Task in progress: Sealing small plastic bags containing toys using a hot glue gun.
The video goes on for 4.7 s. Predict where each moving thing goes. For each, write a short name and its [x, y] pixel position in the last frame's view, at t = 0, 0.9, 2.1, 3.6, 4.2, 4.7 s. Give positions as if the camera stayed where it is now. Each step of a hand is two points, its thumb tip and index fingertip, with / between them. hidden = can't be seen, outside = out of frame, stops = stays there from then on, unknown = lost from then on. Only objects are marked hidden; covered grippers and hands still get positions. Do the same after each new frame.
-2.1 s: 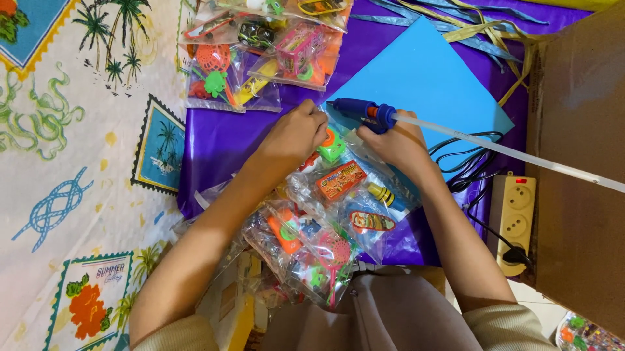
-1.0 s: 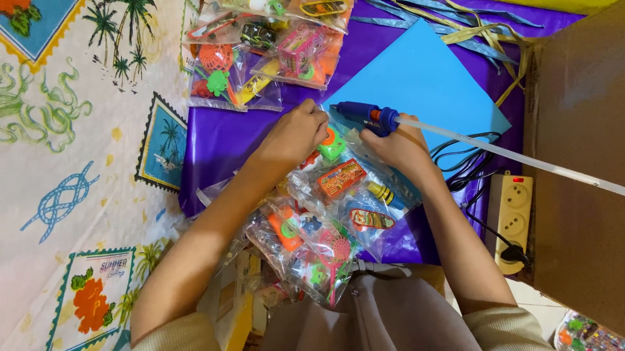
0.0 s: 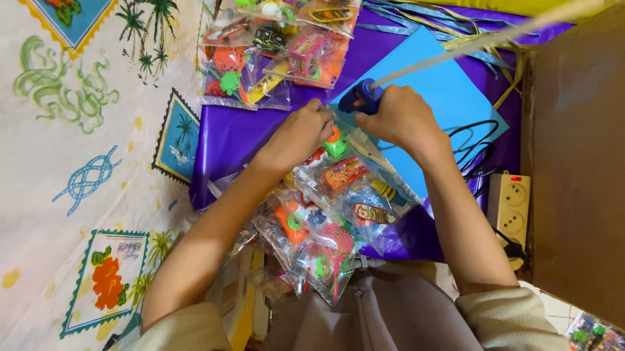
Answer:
blue hot glue gun: [361, 98] [376, 109] [382, 103] [377, 105] [384, 102] [396, 91]
clear bag with green and orange toy: [331, 144] [333, 143] [335, 141] [334, 142] [334, 142] [342, 134]
left hand: [332, 121]/[330, 121] [329, 122]/[334, 113] [334, 120]/[333, 102] [329, 122]/[328, 102] [333, 122]/[327, 112] [354, 139]/[330, 127]
right hand: [357, 118]/[384, 122] [377, 128]/[378, 129] [374, 124]/[377, 119] [373, 124]/[375, 119] [370, 129]/[375, 120] [364, 118]/[373, 114]

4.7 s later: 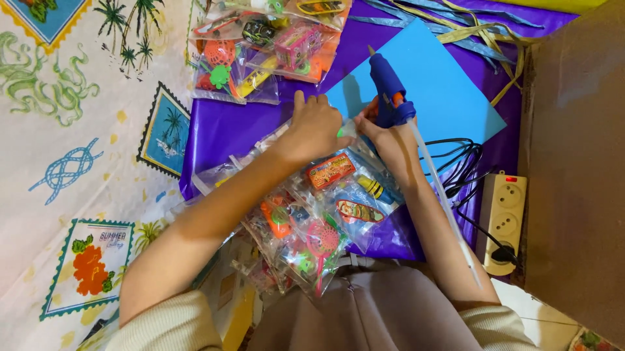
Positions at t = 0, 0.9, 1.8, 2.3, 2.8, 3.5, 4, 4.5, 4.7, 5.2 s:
blue hot glue gun: [390, 91] [378, 132] [372, 126] [371, 125] [370, 126] [370, 127] [371, 129] [371, 130] [370, 131] [367, 120]
clear bag with green and orange toy: [337, 134] [326, 115] stops
left hand: [349, 138]/[326, 126] [345, 106]/[323, 125] [345, 102]/[322, 125] stops
right hand: [358, 117]/[367, 113] [368, 139]/[378, 158] [361, 131]/[379, 157] [361, 129]/[379, 156] [360, 128]/[381, 156] [361, 129]/[382, 157] [361, 132]/[382, 160] [361, 133]/[381, 161] [360, 132]/[379, 158] [355, 132]/[379, 157]

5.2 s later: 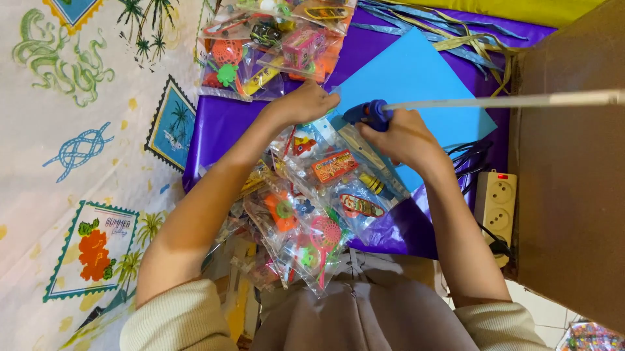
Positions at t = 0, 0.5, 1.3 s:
blue hot glue gun: [369, 114] [398, 93] [396, 107]
clear bag with green and orange toy: [324, 111] [328, 115] [335, 135]
left hand: [343, 98]/[326, 113] [348, 106]/[329, 111] [345, 135]/[328, 105]
right hand: [357, 126]/[380, 151] [386, 108]/[396, 125] [383, 117]/[385, 121]

